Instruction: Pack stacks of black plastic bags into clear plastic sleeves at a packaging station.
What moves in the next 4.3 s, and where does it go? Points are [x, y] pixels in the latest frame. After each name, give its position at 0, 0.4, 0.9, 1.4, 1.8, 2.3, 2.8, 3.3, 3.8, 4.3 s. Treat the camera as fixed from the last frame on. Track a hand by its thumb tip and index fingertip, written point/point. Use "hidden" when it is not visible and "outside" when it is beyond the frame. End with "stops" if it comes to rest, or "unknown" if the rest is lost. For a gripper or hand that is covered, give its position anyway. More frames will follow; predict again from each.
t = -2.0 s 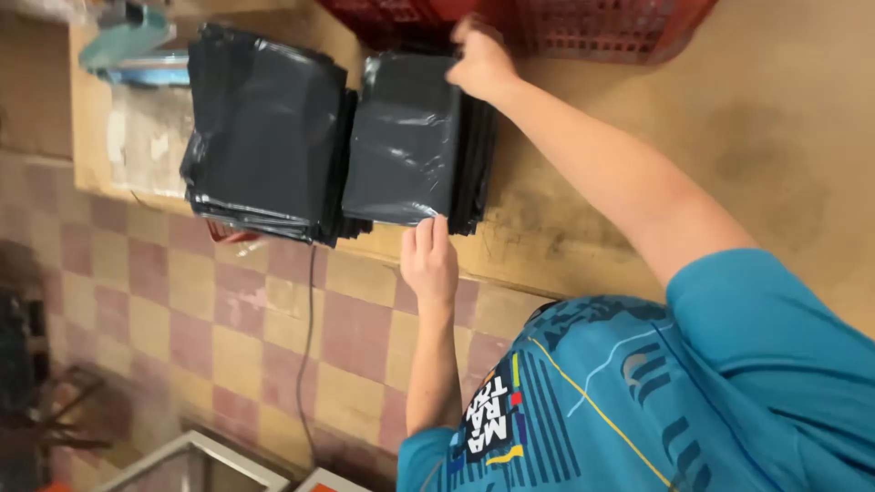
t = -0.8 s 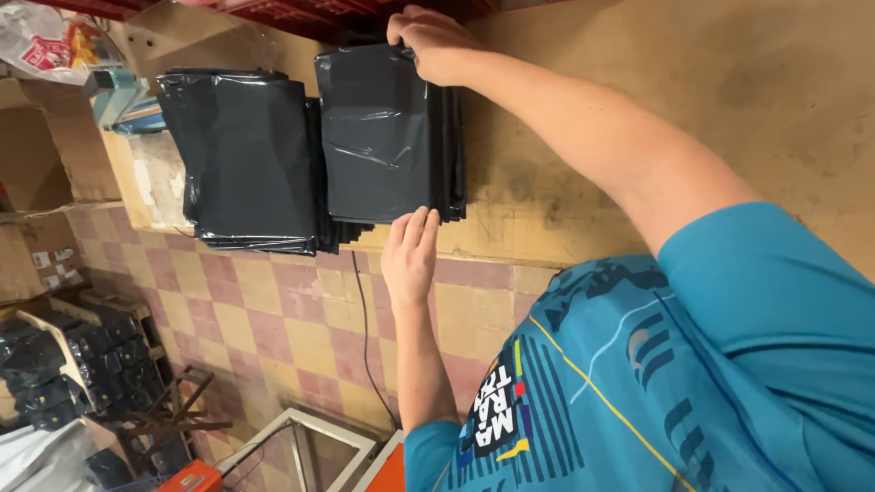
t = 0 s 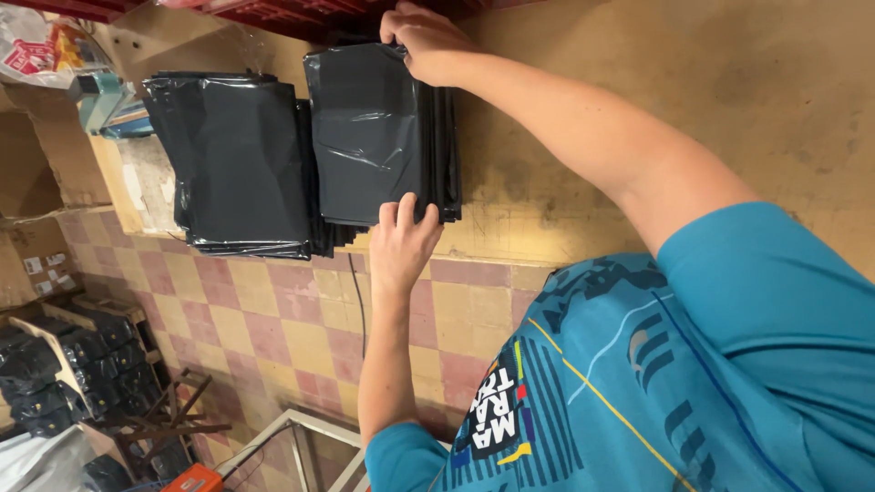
stack of folded black plastic bags: [366, 135] [373, 124] [490, 195] [600, 207] [600, 207] [577, 202] [577, 210] [585, 237] [602, 221] [592, 248]
second bunch of folded black plastic bags: hidden hidden [398, 132] [421, 147] [475, 193] [579, 201] hidden hidden hidden hidden
left hand: [420, 214]/[425, 220] [413, 217]/[416, 207] [497, 267]/[495, 253] [467, 219]/[455, 209] [535, 271]/[541, 261] [615, 282]/[620, 286] [631, 294]/[623, 283] [594, 285]/[548, 236] [536, 254]/[526, 259] [559, 270]/[556, 266]
right hand: [418, 54]/[392, 49] [426, 106]/[454, 125] [542, 193]/[551, 176] [651, 181]/[688, 166] [511, 109]/[514, 103] [650, 132]/[645, 132] [637, 150]/[643, 133] [606, 205]/[596, 164] [670, 153]/[678, 146] [635, 192]/[618, 170]

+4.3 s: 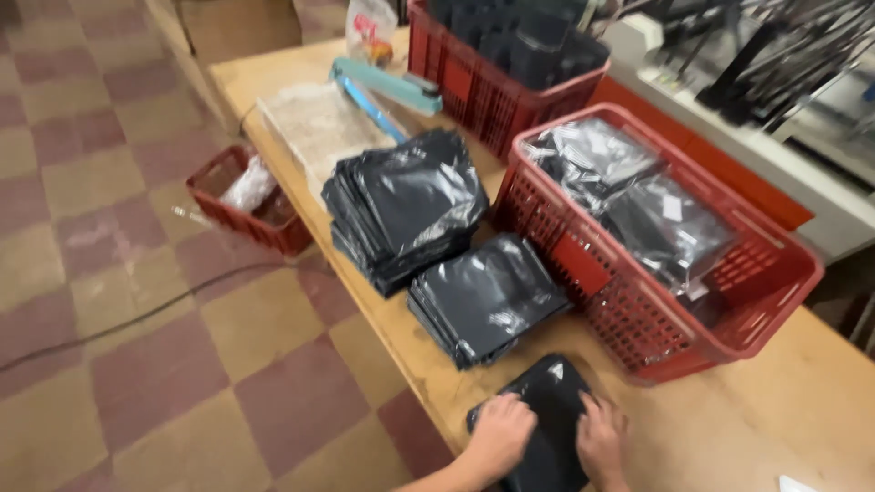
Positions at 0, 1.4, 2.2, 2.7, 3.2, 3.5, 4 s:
stack of folded black plastic bags: [543, 430] [548, 414] [539, 404] [532, 382] [536, 384] [537, 380] [551, 409]
left hand: [528, 428]/[526, 423] [575, 488]/[577, 474] [573, 455]/[570, 452] [566, 434]/[571, 431] [580, 436]/[583, 433] [579, 434]/[578, 440] [584, 482]/[602, 464]
right hand: [584, 414]/[583, 391] [622, 425]/[631, 420] [577, 467]/[578, 454] [565, 455]/[569, 438] [574, 445]/[577, 436] [575, 440]/[579, 429] [595, 442]/[598, 448]

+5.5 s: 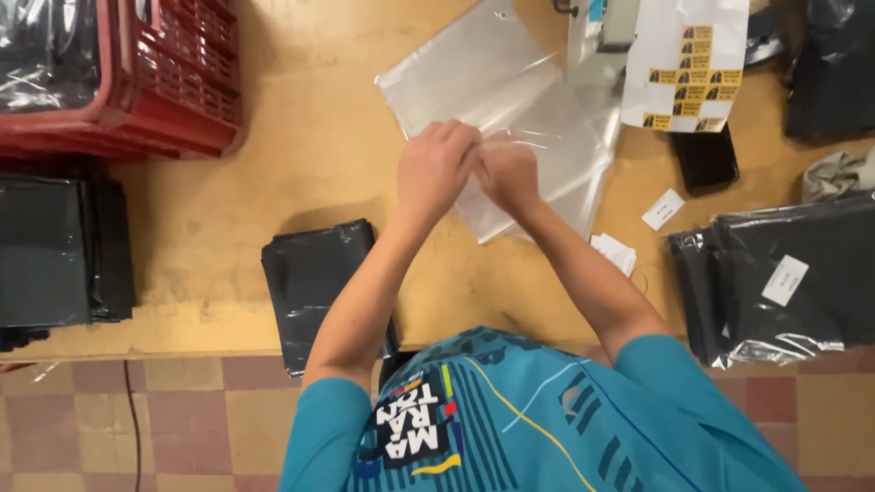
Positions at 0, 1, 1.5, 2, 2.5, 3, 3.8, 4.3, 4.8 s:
clear plastic sleeve: [481, 96] [475, 109] [499, 118] [510, 109] [517, 106] [530, 92] [540, 111] [525, 94] [455, 91]
left hand: [477, 148]/[473, 145] [476, 185]/[483, 191] [487, 189]/[500, 189] [494, 180]/[507, 179] [499, 176]/[511, 176] [497, 178]/[516, 182] [521, 179]/[525, 178] [526, 171]/[528, 170] [450, 190]/[450, 196]
right hand: [471, 156]/[483, 162] [466, 50]/[478, 20] [458, 34]/[467, 3] [501, 47]/[510, 23] [486, 40]/[494, 25] [499, 48]/[507, 43] [506, 34]/[509, 35] [528, 43]/[534, 42] [501, 60]/[516, 55]

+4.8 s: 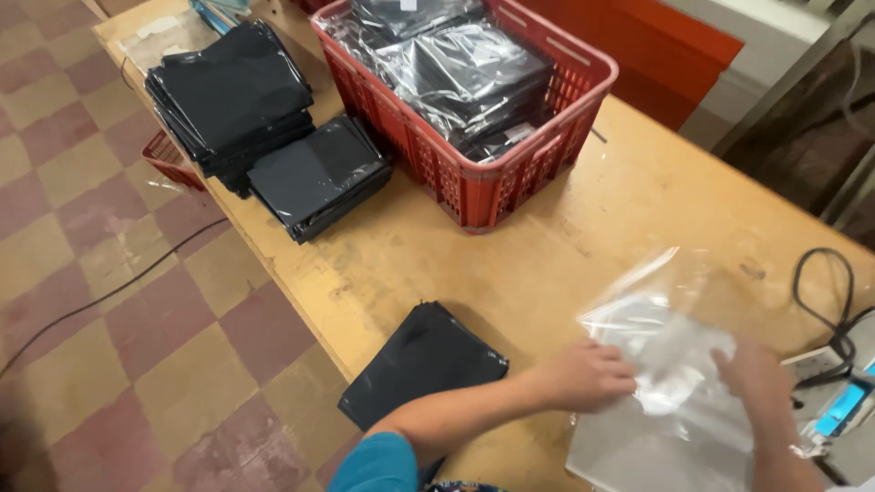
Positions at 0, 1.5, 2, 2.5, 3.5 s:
clear plastic sleeve: [670, 335] [480, 297] [476, 300] [462, 293] [503, 274]
left hand: [619, 386]/[615, 389] [423, 322]/[426, 317] [418, 342]/[411, 332] [405, 289]/[400, 284] [435, 283]/[437, 275]
right hand: [715, 351]/[729, 359] [436, 361]/[439, 356] [430, 354]/[443, 371] [498, 377]/[504, 380] [517, 344]/[513, 342]

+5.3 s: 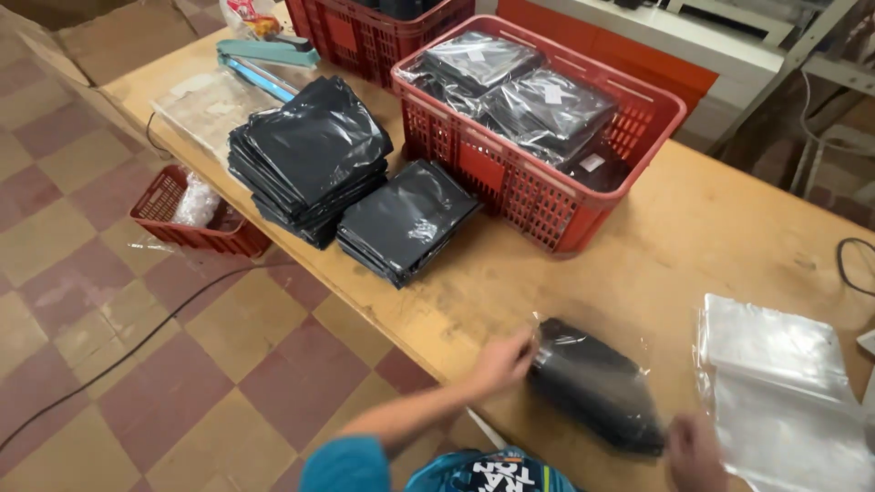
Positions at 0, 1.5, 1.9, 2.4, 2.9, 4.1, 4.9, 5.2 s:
stack of folded black plastic bags: [595, 387] [543, 313] [543, 313] [543, 313] [543, 313] [530, 290] stops
clear plastic sleeve: [595, 387] [577, 321] [550, 322] [542, 327] [541, 325] [546, 298] stops
small white paper label: hidden outside outside [538, 389] [551, 330] hidden hidden hidden
left hand: [533, 357]/[529, 359] [560, 434]/[544, 427] [529, 411]/[524, 399] [537, 412]/[533, 408] [535, 422]/[528, 417] [546, 344]/[542, 309] [542, 340]/[533, 317] [543, 346]/[534, 320]

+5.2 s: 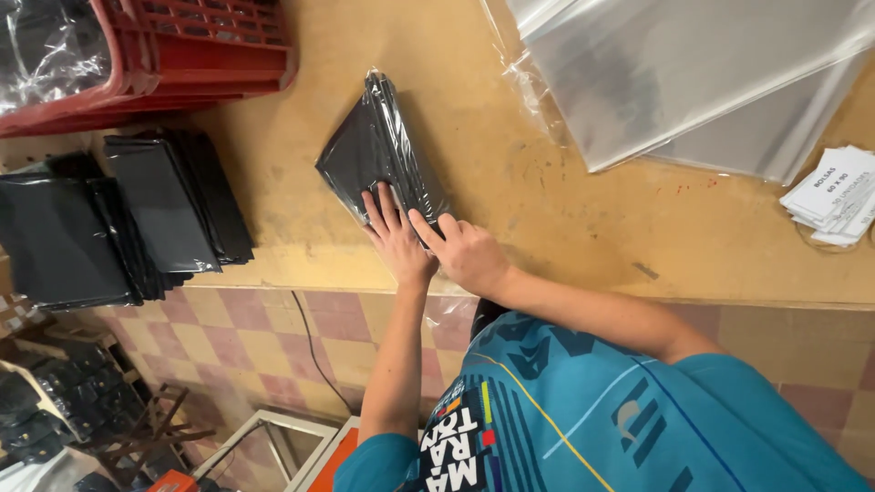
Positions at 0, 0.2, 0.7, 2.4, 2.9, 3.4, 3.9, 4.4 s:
stack of folded black plastic bags: [379, 161] [387, 170] [460, 197] hidden hidden hidden hidden hidden
clear plastic sleeve: [384, 172] [393, 184] [463, 217] hidden hidden hidden hidden hidden
third bunch of folded black plastic bags: [161, 202] [161, 202] [161, 202] [161, 202] [161, 202] [114, 184] [152, 214] [179, 255]
left hand: [429, 218]/[404, 193] [436, 231]/[399, 199] [453, 282]/[446, 281] [192, 265]/[186, 263] [187, 252]/[189, 243] [190, 246]/[189, 246] [277, 268]/[279, 260] [271, 216]/[268, 198]
right hand: [430, 244]/[412, 215] [463, 246]/[444, 210] [502, 245]/[532, 215] unknown

